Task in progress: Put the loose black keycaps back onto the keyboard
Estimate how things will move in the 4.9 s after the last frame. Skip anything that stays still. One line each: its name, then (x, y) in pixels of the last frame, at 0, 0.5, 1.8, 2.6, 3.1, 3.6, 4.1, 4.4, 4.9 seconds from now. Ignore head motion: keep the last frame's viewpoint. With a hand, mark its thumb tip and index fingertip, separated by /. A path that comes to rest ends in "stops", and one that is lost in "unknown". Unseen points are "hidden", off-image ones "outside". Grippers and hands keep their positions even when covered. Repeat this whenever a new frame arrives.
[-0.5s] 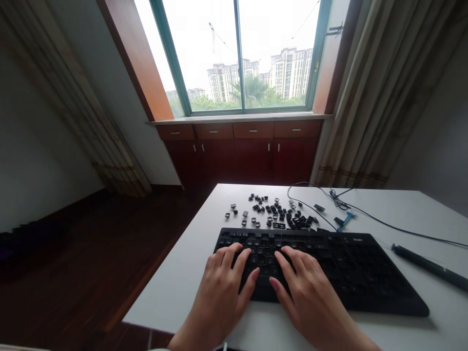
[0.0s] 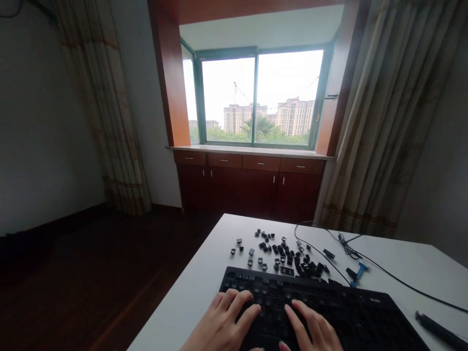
left hand: (259, 348)/(259, 307) (258, 336)/(256, 307) (256, 343)/(259, 312) stops

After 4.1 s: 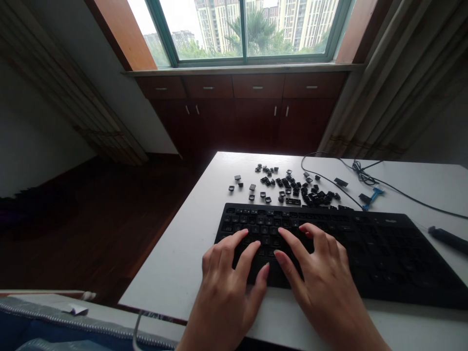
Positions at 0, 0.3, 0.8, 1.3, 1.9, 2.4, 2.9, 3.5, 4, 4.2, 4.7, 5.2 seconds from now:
small black keycap: (289, 173) (289, 173) (289, 173) (288, 171) (295, 196) (290, 231) (290, 229) hidden hidden hidden hidden hidden
left hand: (258, 266)/(260, 243) (258, 265)/(261, 243) (258, 268)/(261, 244) (257, 267)/(260, 245) (259, 266)/(260, 243) (260, 266)/(260, 243) (260, 266)/(260, 243) (258, 266)/(258, 241) (256, 267)/(258, 241) (237, 251)/(241, 226) (233, 234)/(241, 213) (243, 253)/(249, 230)
right hand: (281, 257)/(282, 230) (284, 259)/(290, 233) (301, 252)/(298, 236) (288, 170)/(290, 170) (300, 201)/(296, 194) (302, 240)/(290, 236) (301, 235)/(294, 234) (265, 199)/(268, 205) (267, 201)/(269, 206) (281, 202)/(285, 205) (350, 263)/(347, 244) (348, 278)/(343, 259)

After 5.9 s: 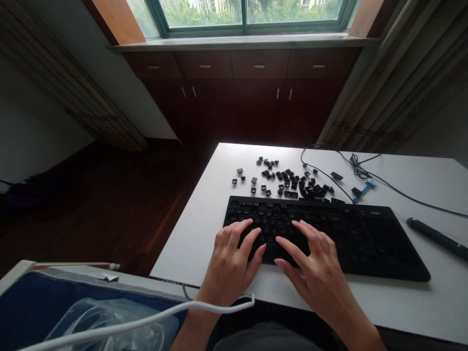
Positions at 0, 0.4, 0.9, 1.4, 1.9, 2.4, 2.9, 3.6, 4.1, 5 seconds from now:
right hand: (284, 259)/(280, 240) (291, 256)/(294, 238) (286, 259)/(284, 239) (287, 261)/(286, 240) (289, 259)/(289, 239) (289, 259)/(288, 239) (289, 260)/(287, 240) (281, 247)/(282, 225) (283, 251)/(284, 230) (286, 257)/(282, 241)

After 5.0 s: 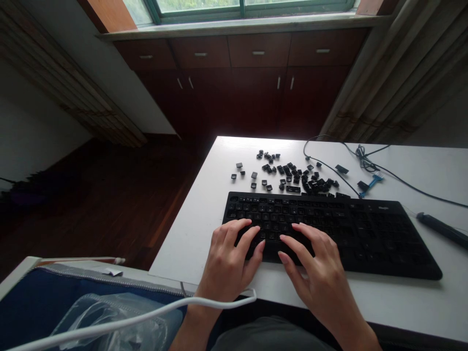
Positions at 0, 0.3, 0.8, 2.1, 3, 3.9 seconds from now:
left hand: (257, 245)/(260, 229) (257, 245)/(260, 228) (257, 246)/(261, 229) (256, 245)/(260, 228) (257, 245)/(260, 228) (267, 248)/(268, 226)
right hand: (288, 255)/(284, 238) (287, 256)/(283, 239) (287, 256)/(284, 238) (289, 254)/(289, 237) (282, 253)/(283, 229) (295, 257)/(294, 242)

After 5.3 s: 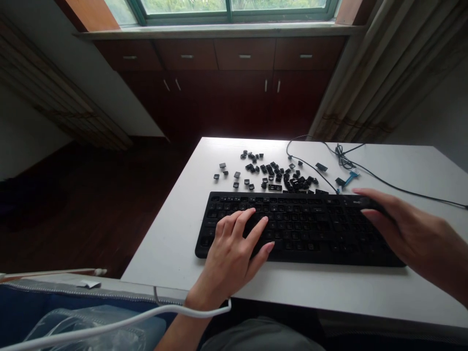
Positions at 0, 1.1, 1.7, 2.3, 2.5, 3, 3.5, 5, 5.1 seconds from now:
black pen-style screwdriver: (391, 214) (287, 202) (328, 213) (344, 219) stops
left hand: (266, 244)/(268, 219) (264, 246)/(263, 222) (238, 242)/(238, 222) stops
right hand: (367, 219)/(360, 192) (271, 215)/(270, 211) (308, 213)/(316, 191) (259, 241)/(261, 218) (260, 239)/(263, 218) (263, 241)/(272, 216) (264, 242)/(270, 220) (267, 238)/(269, 217) (264, 237)/(266, 216)

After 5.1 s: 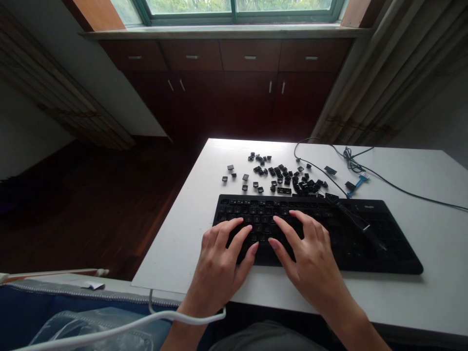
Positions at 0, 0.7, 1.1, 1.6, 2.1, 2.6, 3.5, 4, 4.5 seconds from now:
black pen-style screwdriver: (361, 225) (361, 225) (361, 225) (355, 220) (336, 206) (304, 213) (279, 202) (278, 206) (278, 206)
left hand: (250, 246)/(253, 227) (250, 246)/(252, 228) (250, 247)/(252, 228) (251, 247)/(253, 228) (260, 249)/(262, 229) (278, 254)/(278, 229) stops
right hand: (277, 242)/(279, 220) (278, 248)/(279, 228) (276, 247)/(278, 225) (332, 221)/(345, 201) (331, 218)/(327, 198) (289, 216)/(298, 219) (283, 214)/(283, 216) (278, 215)/(286, 221) (284, 215)/(282, 220)

